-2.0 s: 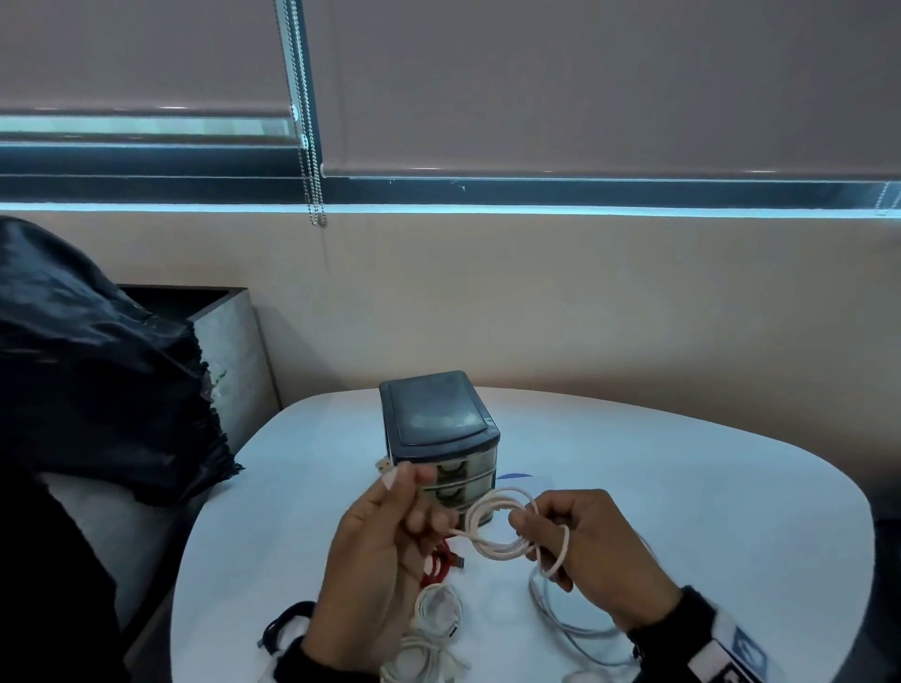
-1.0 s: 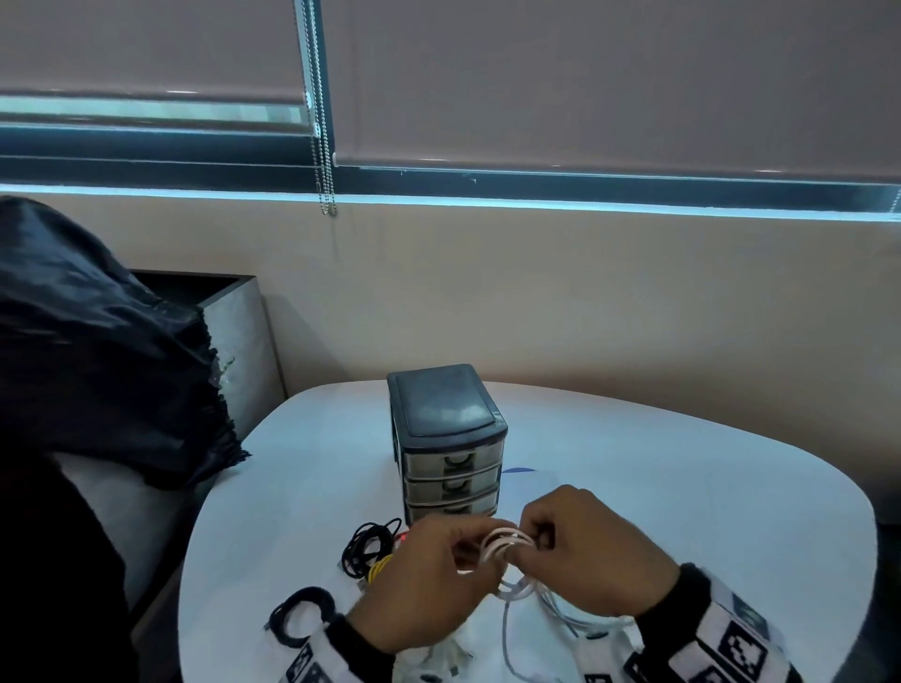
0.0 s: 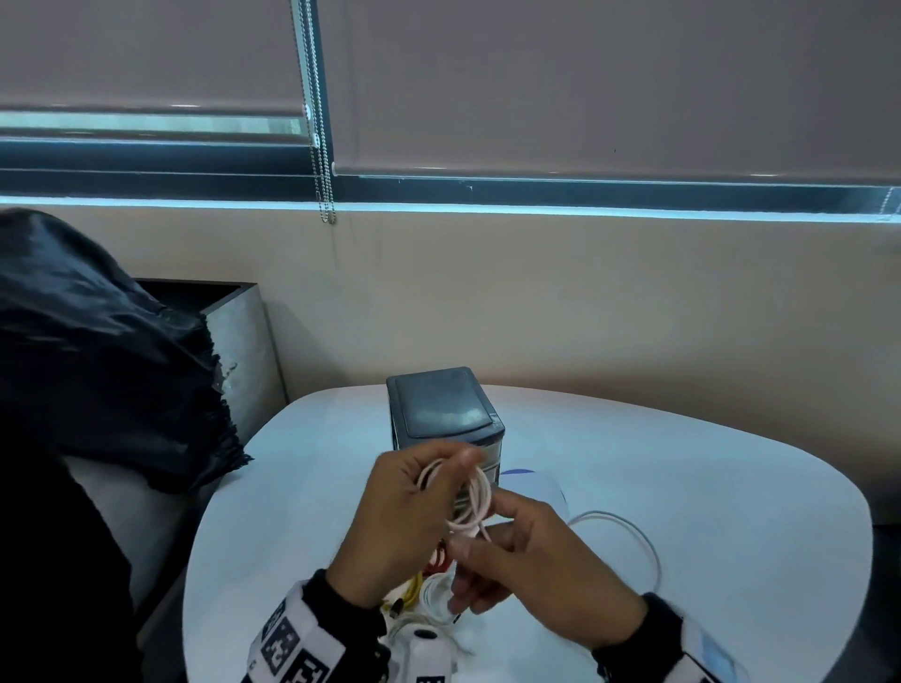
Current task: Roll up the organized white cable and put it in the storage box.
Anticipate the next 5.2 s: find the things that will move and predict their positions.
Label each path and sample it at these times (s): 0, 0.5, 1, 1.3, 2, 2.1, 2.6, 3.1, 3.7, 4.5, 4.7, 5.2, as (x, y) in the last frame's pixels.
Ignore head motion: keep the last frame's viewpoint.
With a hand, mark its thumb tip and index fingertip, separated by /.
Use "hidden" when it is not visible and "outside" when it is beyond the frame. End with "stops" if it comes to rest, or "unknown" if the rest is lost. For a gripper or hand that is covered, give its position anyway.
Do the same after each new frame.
pinkish-white USB cable: (459, 496) (462, 480) (468, 480) (468, 485) (456, 469) (456, 474) (459, 478) (495, 487) (482, 475) (471, 489) (467, 507) (493, 555)
left hand: (471, 453)/(489, 463) (457, 430)/(473, 432) (459, 433)/(481, 436) (463, 429)/(475, 431) (444, 432)/(456, 427) (446, 433)/(458, 427) (465, 426)/(470, 429) (494, 435)/(502, 443) (483, 443)/(492, 442) (470, 460)/(469, 453) (457, 478)/(462, 481) (476, 525)/(484, 548)
right hand: (451, 533)/(444, 525) (473, 549)/(471, 563) (489, 488)/(484, 475) (472, 493)/(467, 473) (476, 479)/(464, 469) (484, 479)/(462, 469) (468, 492)/(468, 463) (541, 517)/(482, 438) (493, 489)/(485, 467) (489, 468)/(475, 488) (463, 513)/(480, 500) (493, 554)/(518, 550)

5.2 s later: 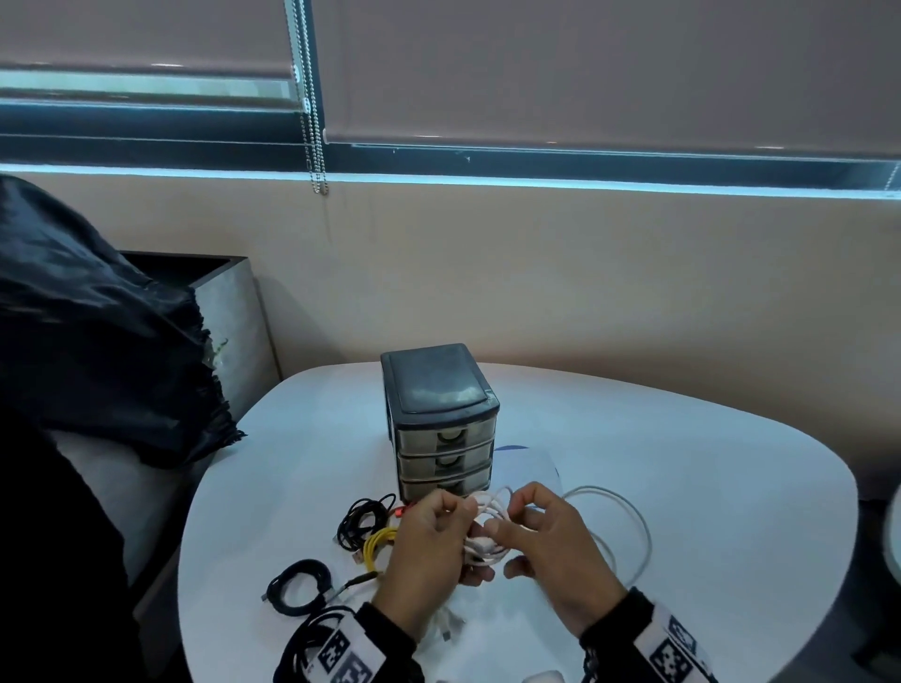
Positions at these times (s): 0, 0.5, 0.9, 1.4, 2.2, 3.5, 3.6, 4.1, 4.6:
pinkish-white USB cable: (487, 527) (500, 587) (496, 622) stops
greyish-white cable: (610, 530) (610, 530) (610, 530) (595, 537) (648, 548) (621, 521) (563, 460) (544, 479) (541, 509)
left hand: (470, 498)/(478, 521) (471, 496)/(467, 505) (448, 476)/(450, 485) (518, 509)/(529, 501) (544, 381)/(577, 410) (562, 510)/(598, 553) (508, 454)/(560, 468) (477, 471)/(543, 506) (505, 491)/(540, 543)
right hand: (487, 526)/(512, 522) (501, 572)/(510, 561) (562, 588)/(574, 564) (570, 577)/(575, 586) (587, 549)/(574, 573) (602, 473)/(601, 490) (554, 499)/(548, 524) (564, 477)/(551, 491) (580, 464)/(550, 475)

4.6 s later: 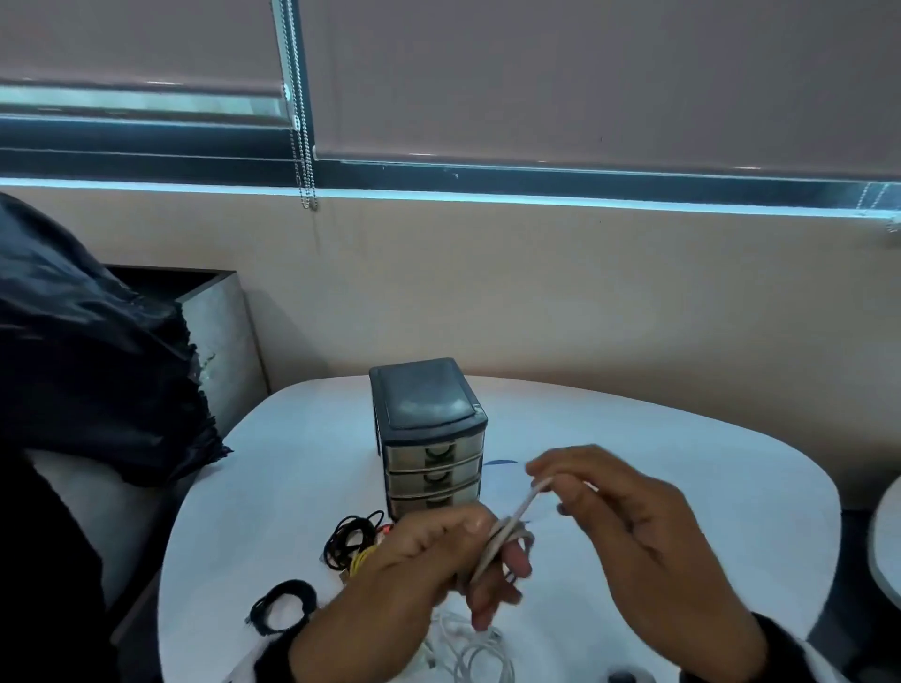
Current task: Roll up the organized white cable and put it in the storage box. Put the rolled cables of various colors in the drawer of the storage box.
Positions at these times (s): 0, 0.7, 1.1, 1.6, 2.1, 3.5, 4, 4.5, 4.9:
greyish-white cable: (498, 546) (496, 540) (481, 513) (470, 508) (506, 525) (491, 451) (495, 444) (435, 445) (420, 462)
translucent top drawer of the storage box: (436, 453) (436, 453) (436, 453) (436, 453) (436, 453) (435, 429) (431, 442) (398, 456) (398, 456)
left hand: (487, 512)/(523, 564) (474, 472)/(470, 534) (458, 461)/(467, 522) (454, 452)/(483, 460) (479, 495)/(487, 532) (452, 475)/(435, 415) (448, 484)/(444, 446) (459, 549)/(452, 543) (445, 534)/(440, 516)
right hand: (561, 484)/(532, 495) (542, 505)/(518, 484) (526, 488)/(512, 480) (471, 500)/(458, 505) (474, 546)/(487, 543) (515, 435)/(521, 452) (521, 430)/(526, 444) (439, 417)/(449, 422) (415, 458)/(440, 440)

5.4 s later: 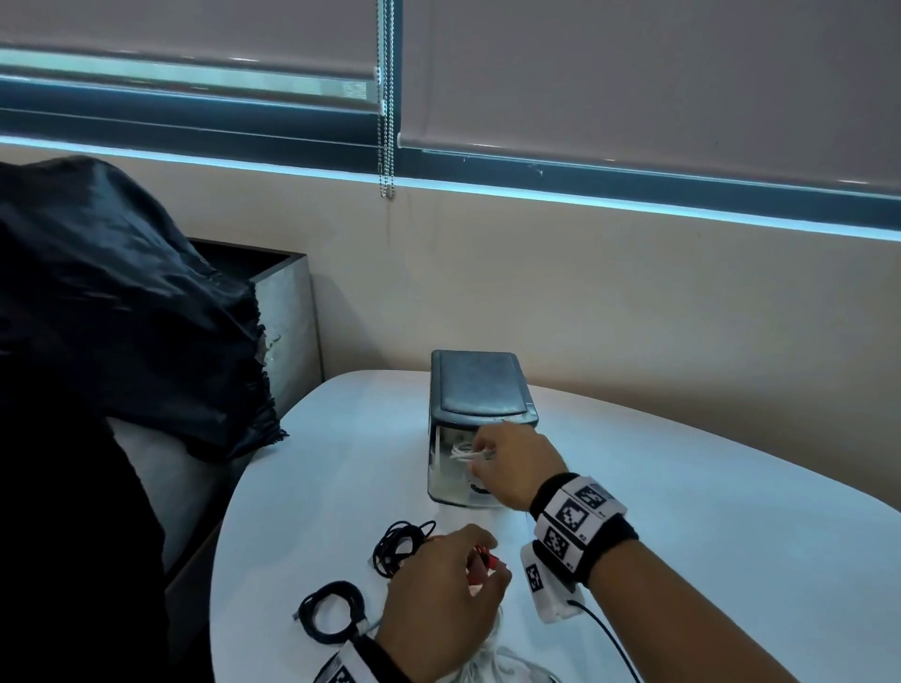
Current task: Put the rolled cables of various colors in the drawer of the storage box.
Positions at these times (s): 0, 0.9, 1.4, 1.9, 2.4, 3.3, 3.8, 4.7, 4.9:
pinkish-white USB cable: (524, 670) (524, 670) (524, 670) (524, 670) (524, 670) (593, 623) (592, 679) (565, 596) (592, 641)
greyish-white cable: (467, 451) (456, 440) (487, 445) stops
left hand: (511, 562)/(506, 544) (486, 518)/(477, 477) (470, 456)/(464, 471) (486, 462)/(475, 484) (504, 490)/(506, 497) (578, 600)/(602, 610) (629, 617)/(614, 659) (542, 553)/(579, 559) (588, 601)/(614, 600)
right hand: (474, 458)/(473, 450) (468, 449)/(479, 475) outside/(562, 675) outside/(517, 647) outside/(548, 613) (616, 633)/(611, 656) (614, 616)/(594, 601) (717, 549)/(693, 558) (765, 484)/(738, 500)

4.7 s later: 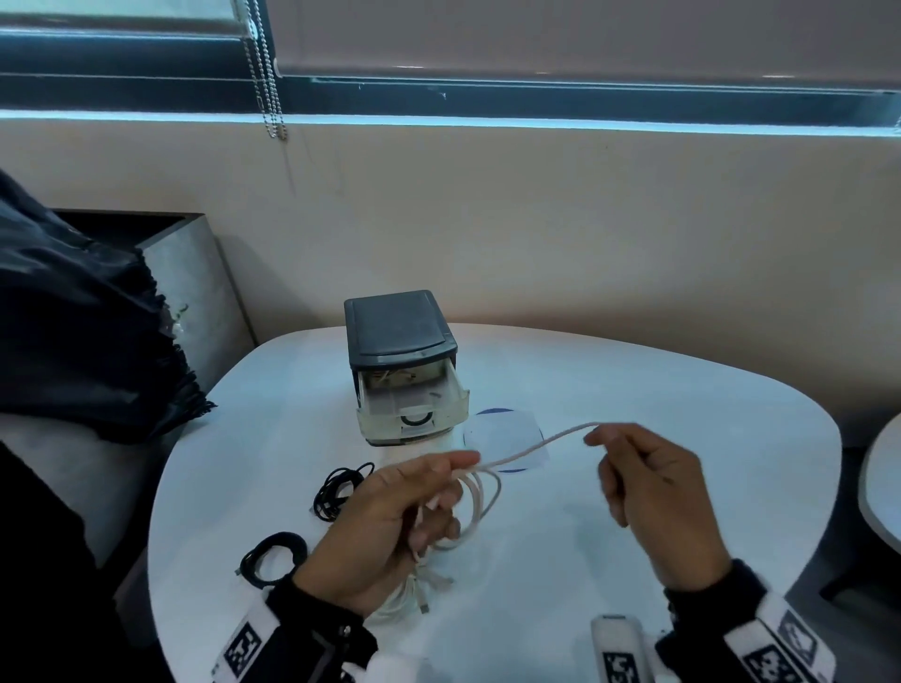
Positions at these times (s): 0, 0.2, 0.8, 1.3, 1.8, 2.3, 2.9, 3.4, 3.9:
pinkish-white USB cable: (472, 500) (493, 535) (467, 517) (459, 509) (431, 476) (357, 474) (458, 487) (394, 478) (433, 522)
left hand: (444, 465)/(478, 465) (488, 500)/(514, 494) (455, 467)/(485, 449) (452, 449)/(504, 467) (416, 432)/(418, 436) (339, 417)/(349, 409) (459, 487)/(458, 424) (393, 443)/(417, 407) (429, 442)/(460, 448)
right hand: (610, 436)/(587, 447) (644, 370)/(621, 388) (517, 429)/(487, 442) (490, 438)/(473, 440) (451, 555)/(445, 565) (533, 559)/(541, 600) (497, 433)/(494, 468) (475, 540)/(480, 557) (446, 473)/(430, 477)

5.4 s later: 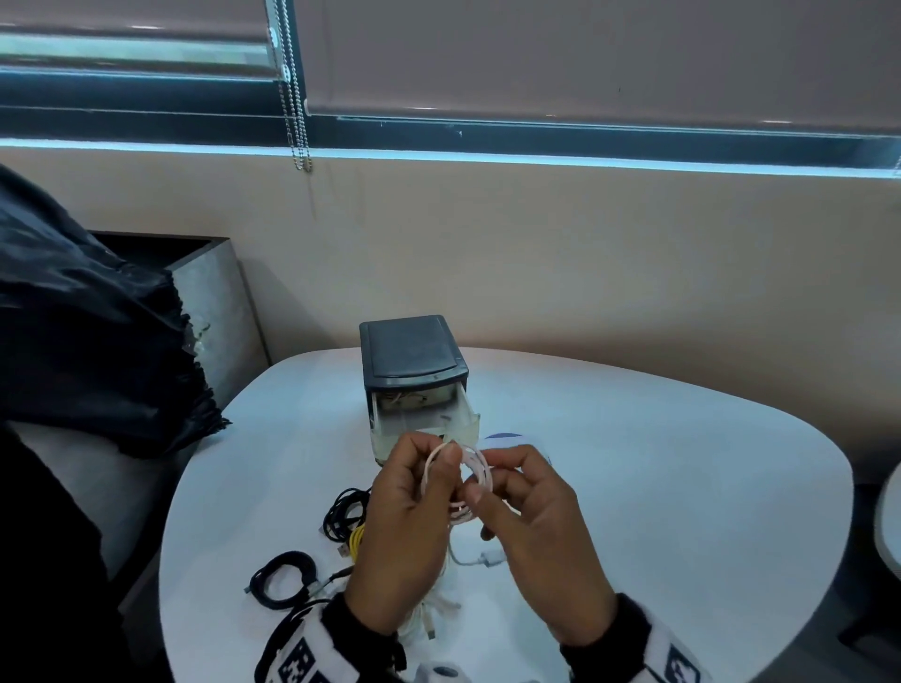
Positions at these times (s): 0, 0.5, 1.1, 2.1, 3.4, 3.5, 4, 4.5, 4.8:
pinkish-white USB cable: (460, 482) (452, 480) (416, 468) (453, 480) (479, 520) (477, 519) (486, 497) (457, 481) (450, 497)
left hand: (455, 453)/(461, 462) (435, 420)/(459, 467) (399, 424)/(407, 443) (430, 462)/(435, 467) (473, 471)/(477, 491) (471, 472)/(476, 490) (489, 466)/(494, 485) (435, 456)/(449, 435) (444, 462)/(453, 462)
right hand: (472, 484)/(474, 465) (437, 543)/(442, 527) (470, 549)/(472, 565) (471, 489)/(498, 454) (507, 537)/(474, 510) (501, 548)/(474, 510) (506, 498)/(492, 496) (474, 481)/(475, 493) (493, 469)/(485, 475)

